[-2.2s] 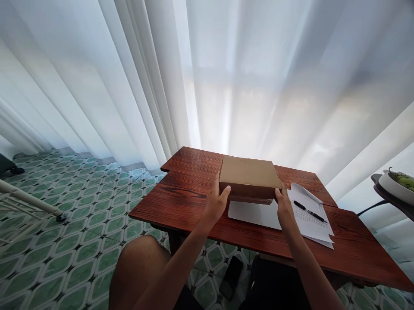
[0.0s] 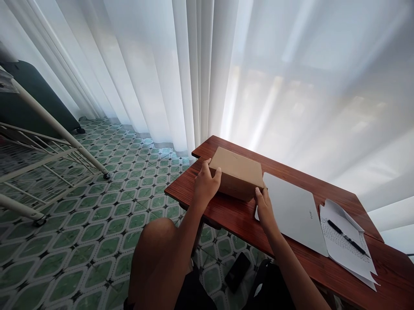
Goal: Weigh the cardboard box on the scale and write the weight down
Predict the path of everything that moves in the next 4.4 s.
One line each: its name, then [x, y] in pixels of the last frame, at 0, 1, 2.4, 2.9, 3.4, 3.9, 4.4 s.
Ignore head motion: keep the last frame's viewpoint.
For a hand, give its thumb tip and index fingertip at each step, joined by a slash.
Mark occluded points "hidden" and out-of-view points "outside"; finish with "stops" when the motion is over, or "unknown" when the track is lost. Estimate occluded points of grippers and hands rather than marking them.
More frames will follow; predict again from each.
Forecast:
brown cardboard box: [236, 172] [233, 174] [224, 173] stops
left hand: [218, 168]/[211, 160] [213, 170]/[206, 166] [251, 188]/[256, 179] [282, 230]/[289, 229] [293, 249]/[300, 253] [321, 263]/[325, 266] [365, 294]/[360, 290]
right hand: [258, 188]/[261, 176] [253, 191]/[254, 180] [272, 213]/[265, 214] [305, 241]/[293, 244] [335, 253]/[322, 255] [359, 240]/[353, 234] [351, 238]/[349, 232]

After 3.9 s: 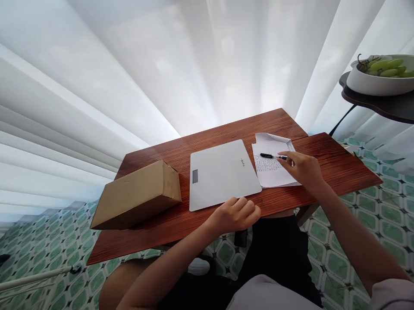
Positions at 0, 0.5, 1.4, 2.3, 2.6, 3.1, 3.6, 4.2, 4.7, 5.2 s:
black pen: [274, 157] [274, 157] [299, 165] [302, 161] stops
left hand: [252, 208]/[253, 210] [295, 200]/[292, 198] [298, 204]/[294, 193] [297, 206]/[290, 194] [295, 206]/[290, 195] [298, 206]/[290, 195] [298, 207]/[289, 195] [298, 207]/[288, 196] [297, 206]/[288, 196] [292, 201]/[288, 196]
right hand: [278, 159]/[279, 154] [282, 156]/[282, 150] [288, 153]/[294, 155] [279, 160]/[287, 167] stops

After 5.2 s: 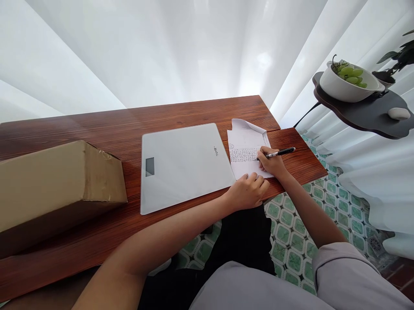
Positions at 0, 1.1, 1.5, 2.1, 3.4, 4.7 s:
brown cardboard box: [58, 192] [58, 192] [58, 192] [58, 192] [58, 192] [6, 208]
black pen: [278, 153] [267, 154] [260, 156] stops
left hand: [263, 193]/[260, 189] [264, 192]/[260, 189] [263, 188]/[262, 188] [251, 205]/[248, 203] outside outside
right hand: [256, 152]/[262, 160] [269, 148]/[268, 140] [269, 151]/[261, 142] [271, 148]/[264, 148] [47, 156]/[43, 144] [61, 216]/[71, 147]

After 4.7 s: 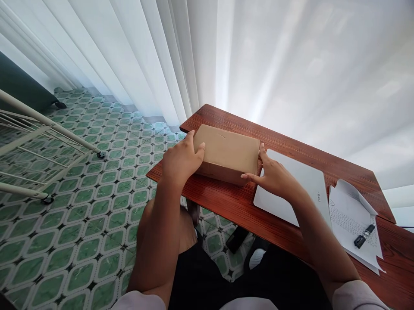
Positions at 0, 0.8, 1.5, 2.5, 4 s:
brown cardboard box: [226, 154] [227, 154] [227, 155] [242, 149] [320, 174]
left hand: [202, 144]/[192, 131] [202, 145]/[193, 135] [203, 145]/[195, 139] [213, 140]/[205, 123] [287, 173]/[287, 152]
right hand: [241, 174]/[260, 141] [241, 178]/[254, 147] [241, 177]/[254, 147] [260, 174]/[275, 140] [339, 202]/[359, 177]

